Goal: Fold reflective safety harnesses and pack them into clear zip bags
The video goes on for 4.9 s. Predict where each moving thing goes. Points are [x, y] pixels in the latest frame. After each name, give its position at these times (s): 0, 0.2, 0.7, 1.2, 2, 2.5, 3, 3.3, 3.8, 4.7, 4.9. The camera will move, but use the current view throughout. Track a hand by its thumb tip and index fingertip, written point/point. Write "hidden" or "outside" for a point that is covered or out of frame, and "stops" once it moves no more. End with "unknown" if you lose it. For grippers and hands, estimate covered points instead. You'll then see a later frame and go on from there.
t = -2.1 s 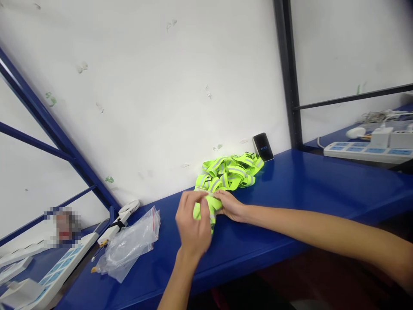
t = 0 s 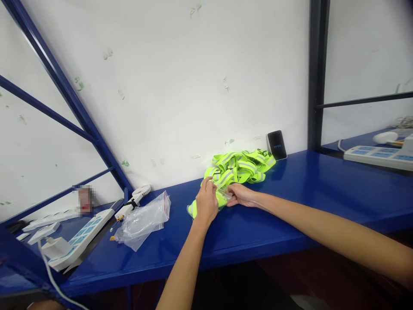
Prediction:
neon yellow reflective harness: [208, 203] [207, 202] [210, 212] [210, 211] [216, 211] [235, 214] [230, 209] [235, 206] [234, 212] [236, 197] [231, 198]
clear zip bag: [208, 204] [206, 203] [210, 211] [210, 211] [214, 212] [218, 241] [132, 264] [138, 212] [142, 213] [150, 216] [150, 216]
left hand: [213, 189]/[217, 188] [210, 188]/[210, 182] [217, 192]/[213, 196] [223, 205]/[217, 198] [226, 201]/[218, 201] [231, 238]/[215, 230] [146, 240]/[141, 232] [141, 199]/[142, 191] unknown
right hand: [224, 192]/[224, 193] [222, 194]/[222, 190] [224, 209]/[223, 206] [224, 209]/[228, 213] [230, 212]/[235, 216] [248, 192]/[250, 197] [262, 186]/[257, 184] [260, 176]/[248, 171] [230, 206]/[222, 198] [237, 160]/[226, 166] [226, 174]/[221, 162]

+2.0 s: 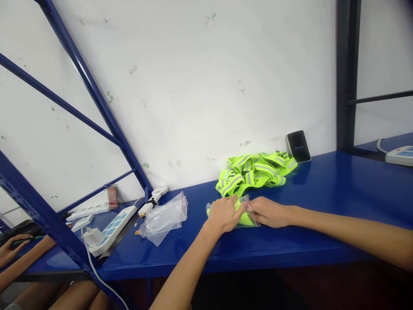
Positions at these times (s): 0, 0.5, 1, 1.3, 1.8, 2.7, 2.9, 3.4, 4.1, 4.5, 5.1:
neon yellow reflective harness: [234, 213] [254, 217] [246, 212] [253, 209] [252, 215] [254, 200] [249, 200] [250, 203] [250, 204] [245, 217] [256, 214]
clear zip bag: [232, 213] [238, 242] [158, 255] [162, 208] [165, 210] [170, 214] stops
left hand: [244, 203]/[235, 203] [250, 241]/[233, 232] [169, 235]/[164, 227] [163, 197]/[163, 190] unknown
right hand: [248, 215]/[253, 219] [267, 195]/[269, 200] [282, 189]/[276, 187] [281, 179]/[267, 173] [248, 209]/[239, 200] [255, 161]/[242, 168] [244, 176]/[238, 164] [245, 183]/[239, 176] [245, 172]/[246, 170] [235, 189]/[235, 167] [245, 186]/[237, 167]

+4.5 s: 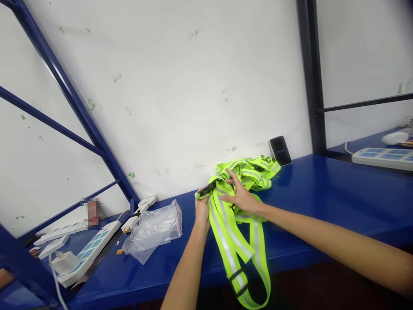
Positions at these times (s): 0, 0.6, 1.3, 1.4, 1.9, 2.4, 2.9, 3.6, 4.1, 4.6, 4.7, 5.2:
neon yellow reflective harness: [232, 226] [244, 222] [234, 218] [235, 218] [232, 218] [245, 219] [243, 222] [231, 225] stops
left hand: [210, 193]/[207, 192] [212, 190]/[217, 183] [218, 194]/[219, 190] [217, 195]/[222, 192] [215, 193]/[217, 188] [231, 205]/[227, 187] [214, 199]/[214, 198] [210, 186]/[209, 189] [220, 191]/[220, 189] [210, 182]/[209, 188] [206, 179]/[208, 184] [192, 183]/[201, 182]
right hand: [221, 197]/[222, 174] [232, 193]/[223, 174] [227, 196]/[219, 191] [227, 195]/[220, 192] [225, 189]/[224, 175] [230, 179]/[223, 171] [237, 184]/[232, 181] [227, 202]/[218, 178] [230, 188]/[223, 188] [228, 188]/[229, 190] [226, 194]/[226, 193] [223, 192]/[222, 191]

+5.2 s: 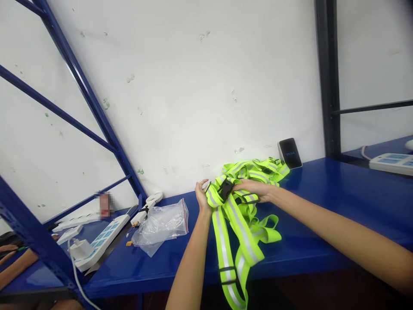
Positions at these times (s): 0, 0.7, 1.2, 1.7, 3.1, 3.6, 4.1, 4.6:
neon yellow reflective harness: [237, 226] [242, 227] [242, 229] [241, 232] [254, 230] [255, 229] [250, 231] [248, 228]
left hand: [199, 181]/[208, 181] [223, 192]/[220, 186] [217, 190]/[213, 186] [211, 188]/[210, 185] [240, 204]/[234, 191] [226, 194]/[239, 201] [229, 194]/[226, 188] [237, 203]/[230, 187]
right hand: [231, 192]/[229, 191] [234, 183]/[237, 184] [233, 191]/[238, 192] [235, 195]/[231, 198] [233, 184]/[228, 174] [241, 188]/[230, 180] unknown

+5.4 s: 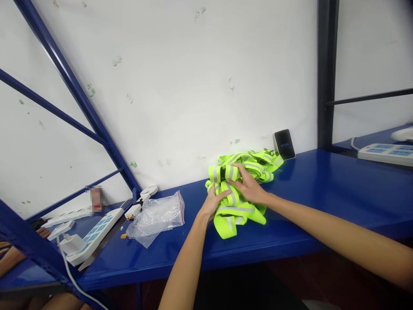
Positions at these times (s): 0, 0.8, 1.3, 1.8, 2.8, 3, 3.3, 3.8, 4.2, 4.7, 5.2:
neon yellow reflective harness: [232, 201] [244, 176] [221, 172] [221, 186] [235, 203] [238, 210] [234, 225] [245, 232] [252, 225] [255, 234] [259, 245]
left hand: [230, 191]/[228, 181] [226, 193]/[235, 188] [215, 190]/[199, 169] [218, 195]/[219, 192] [243, 269]/[240, 239] [242, 286]/[240, 266] [224, 294]/[215, 269] [212, 259]/[204, 225] [304, 293]/[280, 231] [268, 262]/[265, 232] [260, 284]/[259, 259]
right hand: [231, 179]/[228, 166] [259, 146]/[267, 140] [240, 169]/[238, 153] [234, 173]/[232, 163] [244, 168]/[241, 153] [249, 170]/[247, 154] [249, 191]/[234, 188] [258, 214]/[241, 212] [248, 190]/[245, 214] [244, 220]/[233, 195] [242, 215]/[239, 217]

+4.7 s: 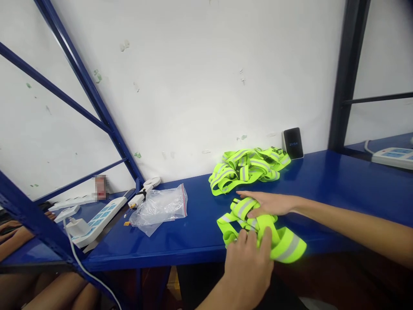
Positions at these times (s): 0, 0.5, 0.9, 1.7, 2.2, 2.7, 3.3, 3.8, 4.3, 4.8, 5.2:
neon yellow reflective harness: [258, 231] [263, 242] [260, 245] [247, 217] [248, 193] [228, 176] [229, 173] [227, 183] [238, 183] [216, 186] [224, 187]
left hand: [270, 258]/[269, 229] [262, 279]/[262, 255] [265, 276]/[265, 260] [235, 202]/[244, 189] [236, 186]/[242, 184] [237, 189]/[236, 188] [235, 188]/[236, 191] [226, 182]/[237, 186] [233, 186]/[236, 185] [211, 185]/[219, 177] [217, 188]/[229, 180]
right hand: [249, 216]/[237, 191] [246, 211]/[243, 213] [252, 233]/[245, 217] [259, 226]/[244, 227] [264, 194]/[254, 193] [240, 167]/[233, 161] [242, 162]/[238, 156] [247, 186]/[237, 191] [247, 177]/[234, 167] [226, 195]/[211, 183] [238, 197]/[220, 190]

